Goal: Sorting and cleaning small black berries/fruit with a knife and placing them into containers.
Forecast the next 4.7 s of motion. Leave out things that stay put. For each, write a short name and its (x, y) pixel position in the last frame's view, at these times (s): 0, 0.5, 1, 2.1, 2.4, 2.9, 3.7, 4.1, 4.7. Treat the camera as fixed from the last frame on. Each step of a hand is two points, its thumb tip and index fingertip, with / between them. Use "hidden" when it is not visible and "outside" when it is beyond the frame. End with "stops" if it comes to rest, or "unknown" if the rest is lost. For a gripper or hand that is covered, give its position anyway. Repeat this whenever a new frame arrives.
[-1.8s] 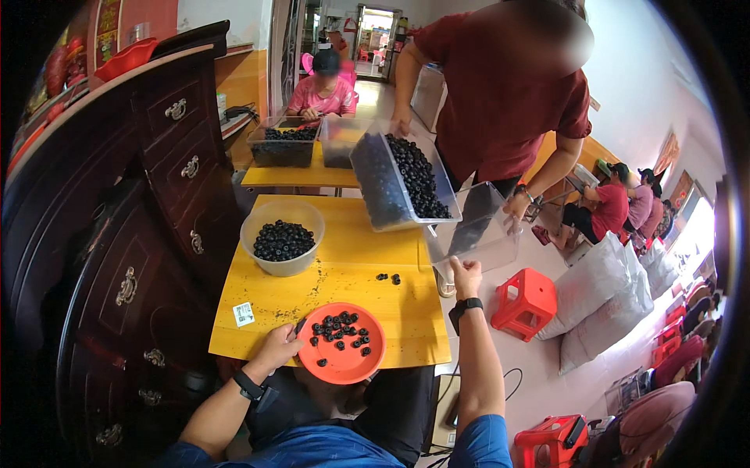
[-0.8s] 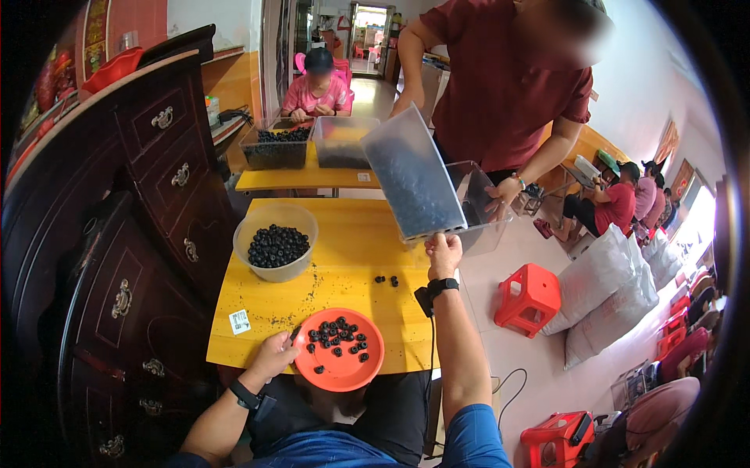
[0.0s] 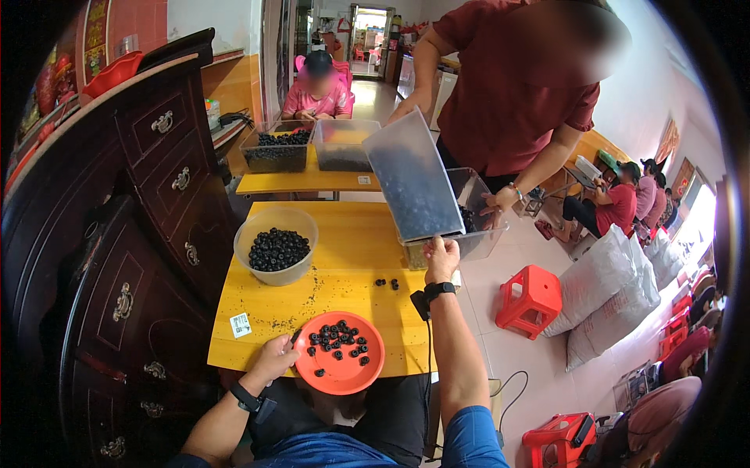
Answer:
clear rectangular plastic bin: (466, 222) (456, 225) (450, 224) (422, 216) (414, 232) (414, 232) (414, 232) (414, 232) hidden
right hand: (436, 234)/(438, 241) (437, 233)/(439, 240) (442, 234)/(445, 240) (437, 240)/(434, 242) (429, 263)/(428, 265) (358, 346)/(360, 334) (320, 375)/(321, 354) (328, 379)/(334, 370) (328, 366)/(340, 366)

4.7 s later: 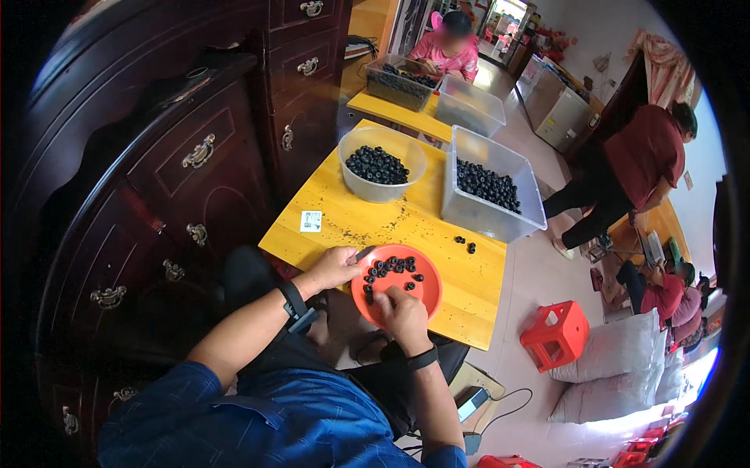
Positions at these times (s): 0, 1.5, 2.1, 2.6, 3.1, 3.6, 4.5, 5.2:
small knife: (361, 254) (360, 253) (380, 281) (387, 305) (383, 295) (389, 303) (384, 304) (383, 308)
handful of black berries: (384, 297) (413, 306) (390, 314) (391, 320) (393, 309) (393, 312) (388, 328) (382, 316)
left hand: (361, 269)/(361, 266) (364, 269)/(359, 264) (387, 297)/(389, 286) (387, 304)/(399, 289) (381, 300)/(388, 287) (386, 305)/(392, 294) (384, 313)/(367, 302) (386, 194)/(389, 162)
right hand: (379, 295)/(389, 300) (425, 291)/(416, 283) (401, 293)/(395, 290) (406, 300)/(399, 300) (406, 301)/(402, 300) (405, 301)/(399, 300) (397, 309)/(397, 305) (402, 300)/(385, 292)

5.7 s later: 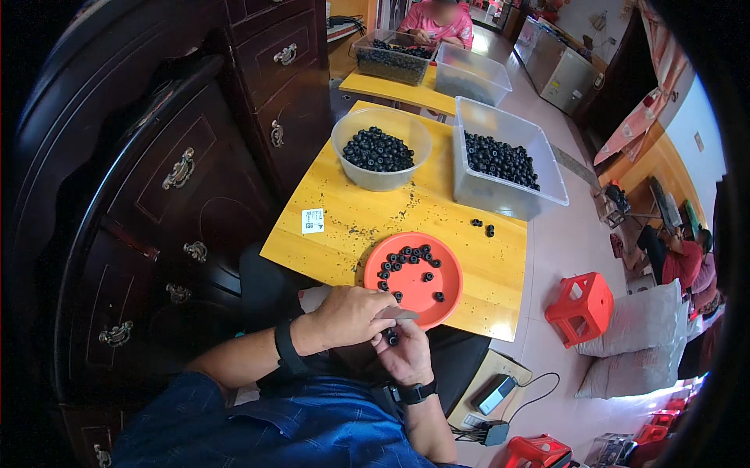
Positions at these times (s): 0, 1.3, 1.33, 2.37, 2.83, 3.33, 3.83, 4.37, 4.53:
small knife: (398, 314) (394, 333) (393, 329) (401, 303) (416, 295) (408, 314) (393, 299) (384, 286) (393, 303)
handful of black berries: (391, 336) (404, 324) (403, 326) (397, 332) (404, 323) stops
left hand: (391, 321)/(392, 306) (392, 320)/(397, 310) (393, 321)/(395, 310) (397, 309)/(391, 295) (403, 302)/(410, 281) (400, 321)/(406, 306) (401, 314)/(401, 307) (396, 308)/(402, 302) (401, 319)/(391, 302)
right hand: (399, 316)/(388, 305) (414, 309)/(401, 305) (417, 309)/(403, 305) (410, 309)/(399, 306) (430, 302)/(407, 294) (416, 299)/(396, 290) (415, 310)/(407, 298) (415, 311)/(408, 308) (416, 310)/(409, 305)

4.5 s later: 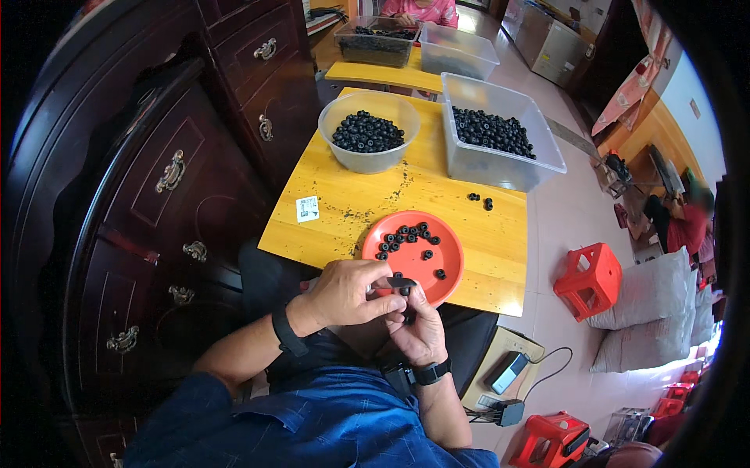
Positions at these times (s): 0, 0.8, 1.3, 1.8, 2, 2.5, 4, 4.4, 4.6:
small knife: (393, 283) (398, 290) (402, 295) (406, 299) (399, 280) (401, 311) (403, 295) (393, 281) (389, 278)
left hand: (402, 300)/(391, 283) (402, 303)/(386, 290) (393, 187)/(388, 160) (402, 305)/(408, 289) (402, 295)/(410, 277) (396, 299)/(415, 281) (405, 311)/(382, 297) (398, 303)/(399, 291) (399, 301)/(400, 294)
right hand: (418, 290)/(410, 285) (415, 296)/(411, 289) (424, 280)/(405, 274) (428, 277)/(399, 266) (423, 284)/(405, 272) (418, 288)/(409, 279) (416, 295)/(415, 295) stops

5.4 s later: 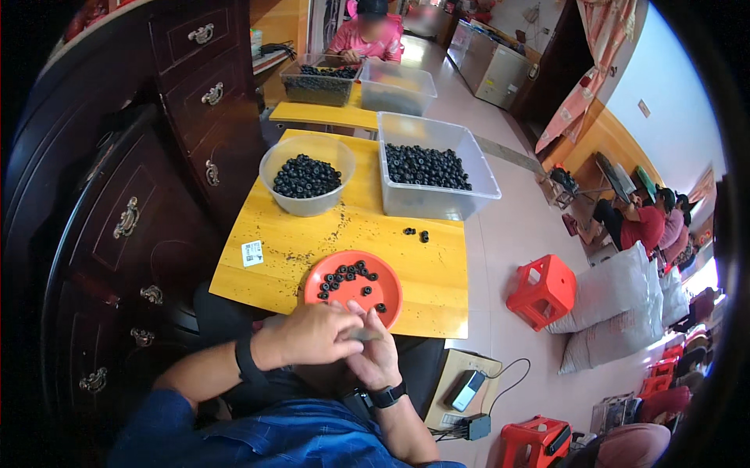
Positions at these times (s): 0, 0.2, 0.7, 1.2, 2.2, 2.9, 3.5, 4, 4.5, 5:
small knife: (360, 335) (360, 344) (342, 327) (336, 322) (319, 312) (337, 323) (341, 329) (343, 327) (325, 312) (332, 313)
left hand: (356, 342)/(357, 327) (354, 347)/(354, 336) (346, 331)/(349, 316) (344, 328)/(340, 319) (339, 326)/(342, 326) (346, 343)/(324, 326) (346, 342)/(323, 332) (348, 340)/(327, 327) (333, 333)/(327, 328) (333, 330)/(330, 322)
right hand: (375, 310)/(353, 306) (373, 311)/(346, 304) (358, 323)/(346, 316) (356, 318)/(349, 315) (355, 326)/(348, 324) (357, 324)/(352, 326) (355, 326)/(353, 326) (352, 326)/(352, 325) (346, 326)/(344, 327) (345, 325)/(342, 326)

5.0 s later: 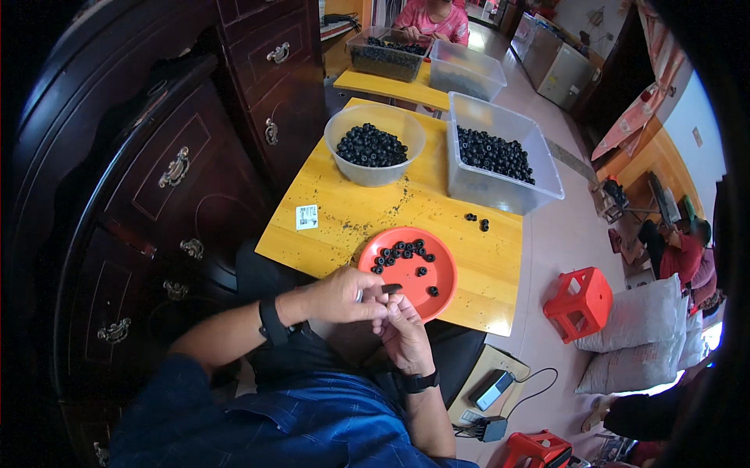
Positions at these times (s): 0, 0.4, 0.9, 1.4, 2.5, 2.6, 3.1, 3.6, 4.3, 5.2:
small knife: (384, 289) (374, 126) (348, 251) (350, 270) (389, 318) (387, 313) (379, 304) (374, 300) (380, 305) (391, 308)
handful of black berries: hidden (381, 285) hidden hidden (388, 337) (388, 334) (389, 328) (391, 330) (392, 322) (398, 322)
left hand: (383, 306)/(381, 297) (382, 143)/(372, 136) (355, 266)/(357, 258) (356, 287)/(355, 283) (385, 328)/(385, 315) (386, 323)/(385, 310) (389, 322)/(383, 311) (384, 318)/(391, 311) (386, 325)/(380, 305) (398, 322)/(382, 307)
right hand: (396, 303)/(393, 303) (378, 295)/(389, 274) (360, 297)/(372, 277) (420, 269)/(415, 278) (399, 312)/(382, 323) (401, 311)/(382, 318) (399, 310)/(385, 308) (404, 315)/(380, 305) (406, 310)/(390, 312) (408, 314)/(403, 313)

